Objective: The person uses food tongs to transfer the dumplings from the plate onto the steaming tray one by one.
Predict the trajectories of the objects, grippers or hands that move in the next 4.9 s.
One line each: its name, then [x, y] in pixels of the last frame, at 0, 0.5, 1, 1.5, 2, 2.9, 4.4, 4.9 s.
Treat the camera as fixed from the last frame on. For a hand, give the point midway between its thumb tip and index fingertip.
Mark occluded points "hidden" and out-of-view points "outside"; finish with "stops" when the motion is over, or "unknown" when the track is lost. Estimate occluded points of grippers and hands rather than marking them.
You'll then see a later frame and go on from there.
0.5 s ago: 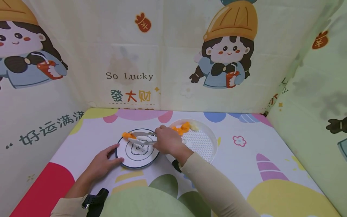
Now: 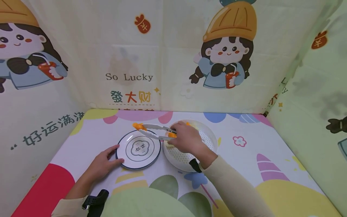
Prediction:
metal food tongs with white tips: [165, 133] [190, 135] [207, 138] [210, 144] [209, 146] [208, 145] [183, 156] [167, 162]
orange dumpling piece: [139, 127] [163, 124] [182, 127] [184, 136] [183, 140] stops
right hand: [169, 138] [195, 139] [213, 142] [216, 147] [215, 150] [212, 150] [182, 156] [166, 165]

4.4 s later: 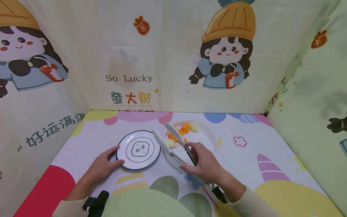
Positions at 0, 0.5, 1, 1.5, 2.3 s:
metal food tongs with white tips: [183, 157] [167, 163] [157, 169] stops
right hand: [182, 156] [166, 165] [155, 172] [154, 173] [155, 175]

